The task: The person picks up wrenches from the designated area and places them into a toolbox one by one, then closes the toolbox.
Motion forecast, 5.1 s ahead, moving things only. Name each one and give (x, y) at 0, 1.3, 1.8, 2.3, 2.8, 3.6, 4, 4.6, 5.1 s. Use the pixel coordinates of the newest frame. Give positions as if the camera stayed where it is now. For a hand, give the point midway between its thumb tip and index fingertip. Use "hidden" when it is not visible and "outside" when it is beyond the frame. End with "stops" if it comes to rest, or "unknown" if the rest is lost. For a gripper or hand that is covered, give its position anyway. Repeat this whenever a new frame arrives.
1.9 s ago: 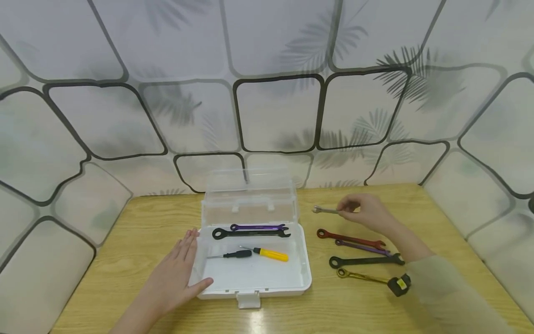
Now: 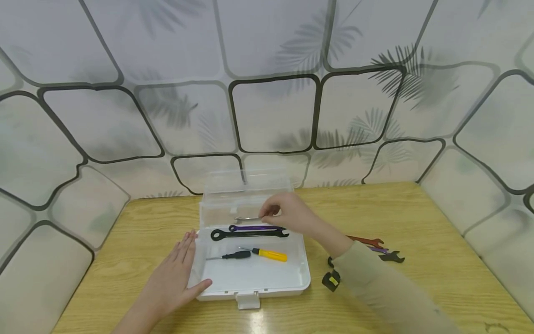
silver wrench: (259, 219) (253, 227) stops
right hand: (262, 219) (253, 226) (262, 221) (280, 216) (304, 214) (333, 223) (339, 230) (345, 233) (345, 236)

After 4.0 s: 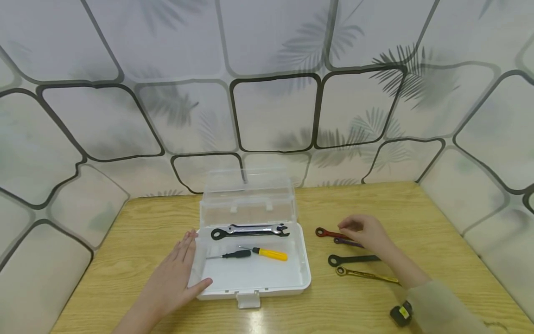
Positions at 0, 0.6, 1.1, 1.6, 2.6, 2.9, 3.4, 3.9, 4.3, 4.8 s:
red wrench: (344, 236) (347, 237) (347, 236) (347, 236) (346, 234) (347, 231) (349, 220) (344, 205) (334, 201) (314, 206)
right hand: (339, 229) (345, 232) (345, 235) (343, 237) (342, 235) (342, 232) (344, 221) (342, 207) (332, 203) (312, 207)

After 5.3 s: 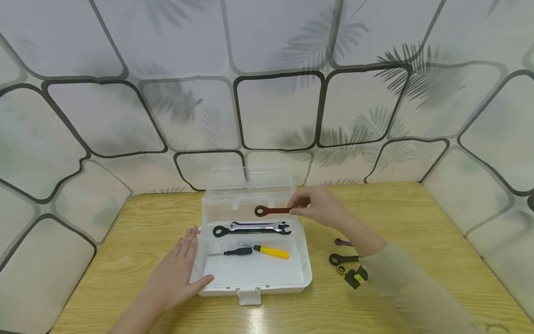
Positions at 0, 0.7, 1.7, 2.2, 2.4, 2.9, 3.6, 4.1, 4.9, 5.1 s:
red wrench: (290, 211) (265, 217) (256, 222) stops
right hand: (290, 212) (264, 216) (253, 222) (256, 218) (261, 216) (283, 209) (317, 208) (341, 217) (358, 233) (359, 236)

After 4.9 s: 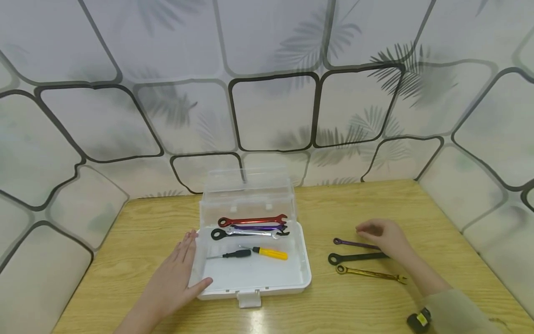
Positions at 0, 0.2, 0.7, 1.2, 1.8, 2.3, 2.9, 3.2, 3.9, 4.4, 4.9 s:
small purple wrench: (360, 244) (360, 244) (361, 245) (361, 244) (362, 244) (362, 242) (356, 228) (350, 222) (326, 216) (299, 215) (274, 217)
right hand: (356, 232) (357, 235) (357, 242) (356, 245) (357, 246) (357, 244) (353, 230) (346, 223) (324, 217) (299, 216) (274, 217)

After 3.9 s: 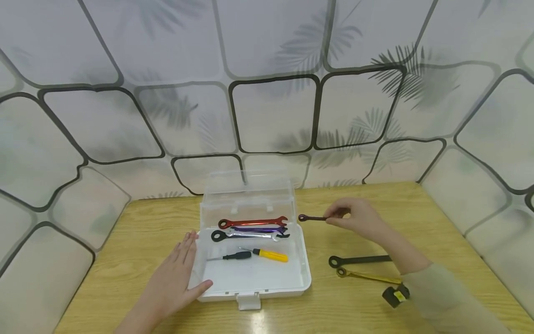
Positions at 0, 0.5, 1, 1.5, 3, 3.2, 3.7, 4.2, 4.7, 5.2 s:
small purple wrench: (326, 219) (298, 217) (274, 219) (258, 222) (254, 238) stops
right hand: (325, 220) (299, 218) (274, 219) (260, 221) (259, 224) (262, 224) (275, 220) (292, 218) (309, 217) (330, 220)

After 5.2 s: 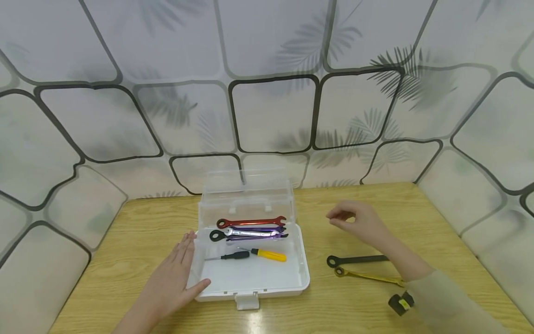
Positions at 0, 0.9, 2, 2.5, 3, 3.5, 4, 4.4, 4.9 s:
large black wrench: (365, 259) (365, 259) (366, 258) (368, 257) (369, 257) (365, 253) (362, 244) (360, 228) (347, 213)
right hand: (328, 220) (353, 232) (356, 258) (356, 261) (357, 261) (355, 256) (351, 246) (349, 230) (336, 216)

